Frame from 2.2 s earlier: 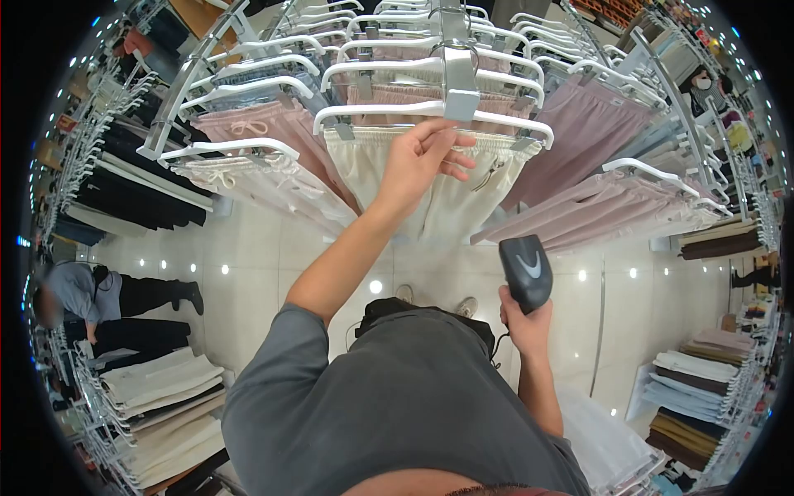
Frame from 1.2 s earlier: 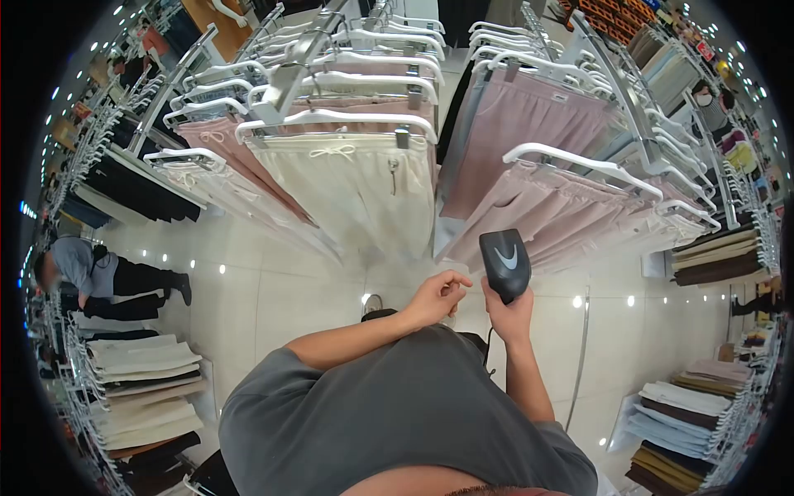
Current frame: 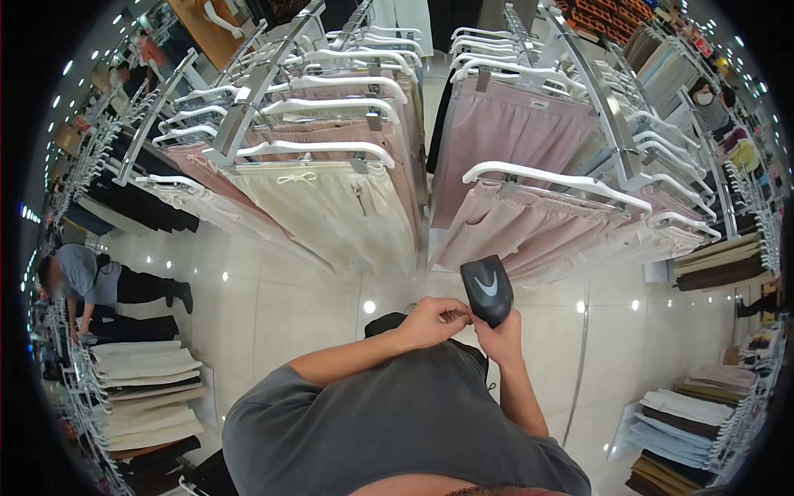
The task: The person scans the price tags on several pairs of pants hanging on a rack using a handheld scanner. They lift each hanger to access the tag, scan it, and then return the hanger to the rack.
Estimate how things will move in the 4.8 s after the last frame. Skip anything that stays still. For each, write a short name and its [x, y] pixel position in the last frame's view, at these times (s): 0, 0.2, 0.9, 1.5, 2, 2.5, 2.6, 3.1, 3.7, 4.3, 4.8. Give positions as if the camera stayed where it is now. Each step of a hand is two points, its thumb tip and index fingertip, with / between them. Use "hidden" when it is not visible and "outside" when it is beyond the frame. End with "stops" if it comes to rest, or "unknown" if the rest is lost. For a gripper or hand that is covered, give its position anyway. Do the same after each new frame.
black handheld barcode scanner: [488, 290] [483, 277] [543, 276] [602, 293] [632, 290] [689, 282] [701, 281] [686, 284] [679, 315] [698, 330] [707, 272]
off-white drawstring pants on hanger: [649, 246] [649, 246] [649, 246] [649, 246] [649, 246] [649, 246] [649, 246] [652, 252] [651, 262] [622, 286] [559, 263]
left hand: [467, 318]/[468, 317] [460, 310]/[463, 304] [524, 307]/[526, 304] [587, 322]/[589, 319] [607, 312]/[608, 309] [656, 286]/[649, 290] [684, 270]/[685, 266] [691, 229]/[689, 220] [697, 238]/[697, 230] [662, 266]/[663, 259] [591, 233]/[598, 223]
right hand: [472, 315]/[474, 306] [467, 296]/[466, 294] [529, 300]/[532, 292] [590, 314]/[590, 311] [619, 306]/[619, 305] [677, 283]/[682, 276] [687, 281]/[691, 275] [675, 289]/[678, 283] [673, 334]/[668, 311] [698, 332]/[682, 331] [688, 271]/[691, 263]

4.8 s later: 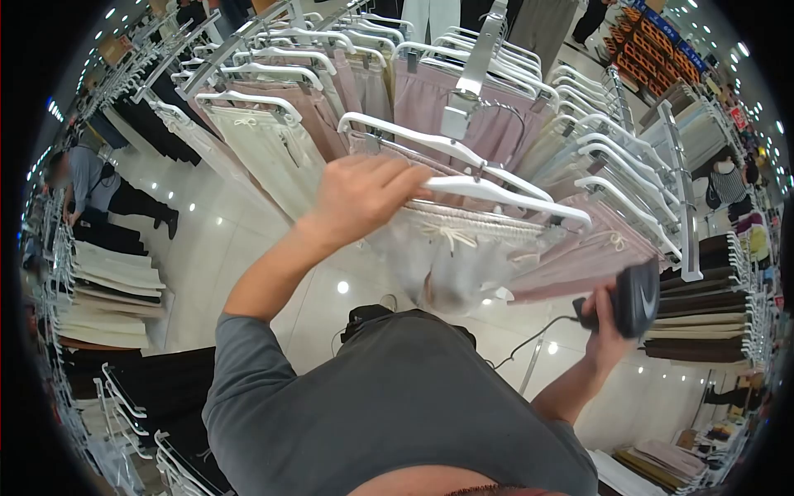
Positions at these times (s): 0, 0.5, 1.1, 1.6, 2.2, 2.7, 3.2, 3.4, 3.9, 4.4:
black handheld barcode scanner: [630, 301] [575, 207] [586, 204] [618, 180] [648, 290] [670, 355] [697, 323] [691, 306] [682, 304] [647, 338]
off-white drawstring pants on hanger: [457, 252] [413, 235] [441, 236] [447, 235] [402, 219] stops
pink pants on hanger: [428, 167] [431, 158] [438, 148] [489, 158] [545, 223] [591, 309] [609, 306] [601, 294] [593, 276] [577, 271]
left hand: [422, 188]/[422, 174] [384, 165]/[387, 151] [399, 166]/[399, 151] [410, 161]/[417, 147] [519, 269]/[530, 247] [626, 283]/[630, 280] [656, 270]/[658, 278] [650, 259]/[650, 267] [626, 265]/[628, 263] [571, 269]/[565, 253]
right hand: [599, 292]/[607, 283] [546, 212]/[557, 201] [550, 208]/[564, 200] [583, 189]/[591, 182] [621, 279]/[631, 278] [657, 338]/[663, 336] [686, 312]/[695, 309] [681, 298]/[687, 297] [670, 298]/[677, 295] [630, 335]/[653, 324]

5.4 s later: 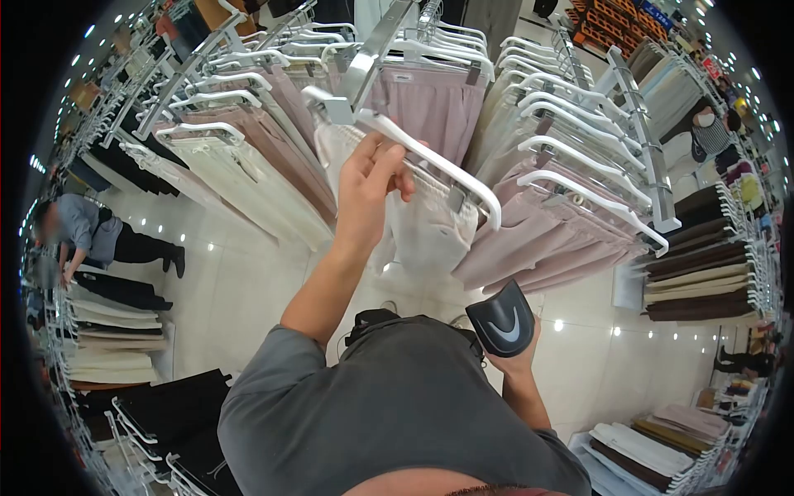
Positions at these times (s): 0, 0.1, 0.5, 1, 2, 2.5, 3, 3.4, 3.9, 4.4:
black handheld barcode scanner: [501, 321] [496, 326] [452, 357] [422, 318] [366, 240] [363, 239] [357, 245] [360, 253] [375, 274] [395, 270]
off-white drawstring pants on hanger: [416, 213] [410, 224] [383, 248] [342, 194] [284, 193] [284, 193] [284, 193] [284, 193] [321, 205] [297, 213]
left hand: [395, 147]/[402, 128] [401, 146]/[409, 127] [379, 208]/[391, 197] [329, 119]/[322, 117] [360, 194]/[360, 182] [358, 205]/[364, 200] [354, 205]/[359, 199] [345, 206]/[348, 207] [346, 145]/[349, 129] [292, 176]/[289, 180]
right hand: [475, 327]/[494, 299] [467, 333]/[489, 305] [425, 359]/[439, 338] [391, 342]/[413, 300] [360, 281]/[363, 263] [358, 278]/[361, 258] [353, 286]/[358, 264] [357, 291]/[363, 275] [362, 310]/[371, 288] [376, 303]/[384, 280]

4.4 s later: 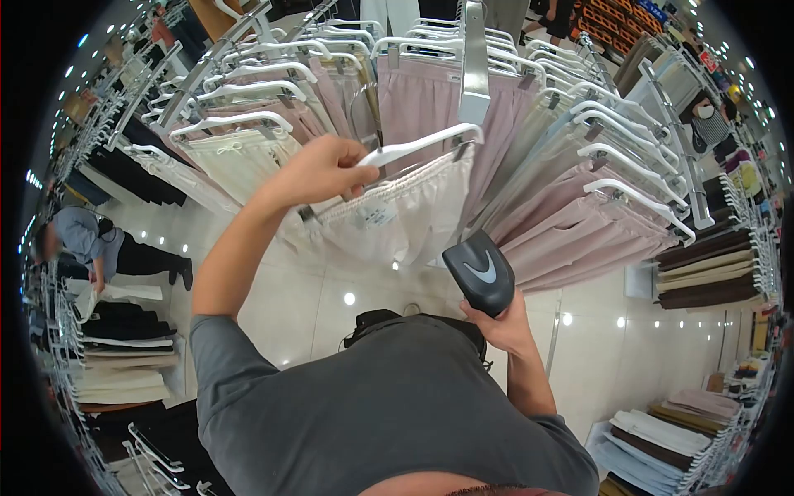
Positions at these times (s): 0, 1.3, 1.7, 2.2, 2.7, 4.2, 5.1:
black handheld barcode scanner: [480, 273] [512, 313] [507, 315] [537, 313] [578, 317] [645, 361] [639, 305]
off-white drawstring pants on hanger: [397, 217] [459, 196] [460, 196] [497, 210] [514, 208] [655, 248] [655, 248]
pink pants on hanger: [589, 242] [589, 242] [589, 242] [589, 242] [589, 242] [602, 267] [629, 260]
left hand: [373, 176]/[365, 180] [486, 129]/[488, 131] [484, 133]/[487, 134] [456, 134]/[473, 148] [464, 112]/[476, 124] [650, 260]/[643, 251] [665, 209]/[652, 208]
right hand: [462, 307]/[468, 284] [481, 341]/[495, 307] [480, 341]/[491, 315] [519, 343]/[524, 322] [563, 341]/[570, 317] [642, 385]/[635, 353] [634, 336]/[634, 327]

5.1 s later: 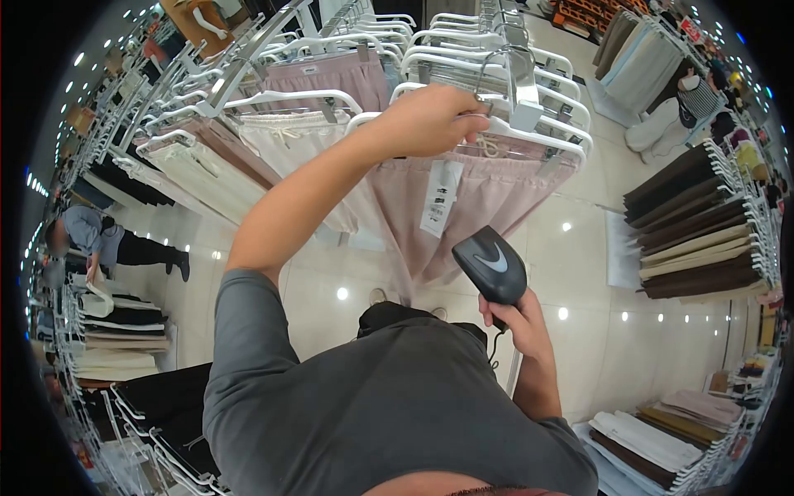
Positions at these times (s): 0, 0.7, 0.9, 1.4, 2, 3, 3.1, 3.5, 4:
black handheld barcode scanner: [491, 267] [487, 246] [477, 246] [483, 253] [477, 263] [499, 278] [514, 276] [584, 323] [539, 318]
pink pants on hanger: [453, 205] [478, 188] [478, 188] [478, 188] [479, 199] [405, 230] [393, 249] [434, 224] [466, 201]
left hand: [482, 125]/[469, 131] [452, 210]/[448, 197] [457, 226]/[455, 216] [459, 236]/[458, 233] [460, 134]/[458, 116] [360, 200]/[387, 201] [380, 212]/[397, 201] [517, 208]/[522, 209] [540, 146]/[542, 148]
right hand: [484, 309]/[485, 297] [477, 269]/[479, 271] [466, 268]/[470, 266] [473, 274]/[477, 272] [469, 287]/[473, 283] [489, 317]/[489, 301] [498, 312]/[500, 290] [548, 362]/[554, 306] [517, 346]/[522, 310]

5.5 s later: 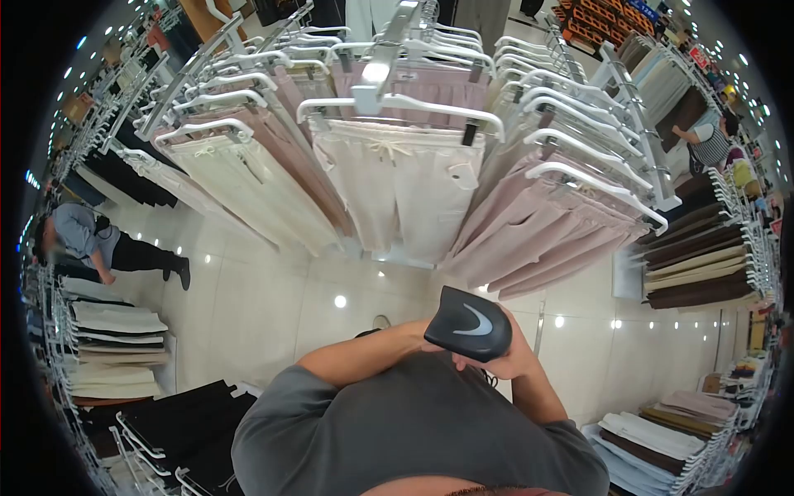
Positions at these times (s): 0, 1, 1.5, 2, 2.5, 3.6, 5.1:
black handheld barcode scanner: [469, 325] [372, 278] [373, 249] [333, 252] [240, 258] [258, 232] [445, 258]
cream drawstring pants on hanger: [254, 190] [254, 190] [254, 190] [254, 190] [254, 190] [249, 178] [396, 224]
left hand: [476, 339]/[491, 331] [387, 294]/[393, 290] [389, 258]/[392, 257] [350, 257]/[352, 244] [284, 257]/[289, 244] [181, 131]/[194, 130] [400, 153]/[424, 168]
right hand: [460, 359]/[457, 321] [374, 317]/[372, 300] [379, 280]/[377, 271] [334, 281]/[332, 267] [239, 282]/[241, 267] [243, 259]/[255, 237] [413, 270]/[424, 254]

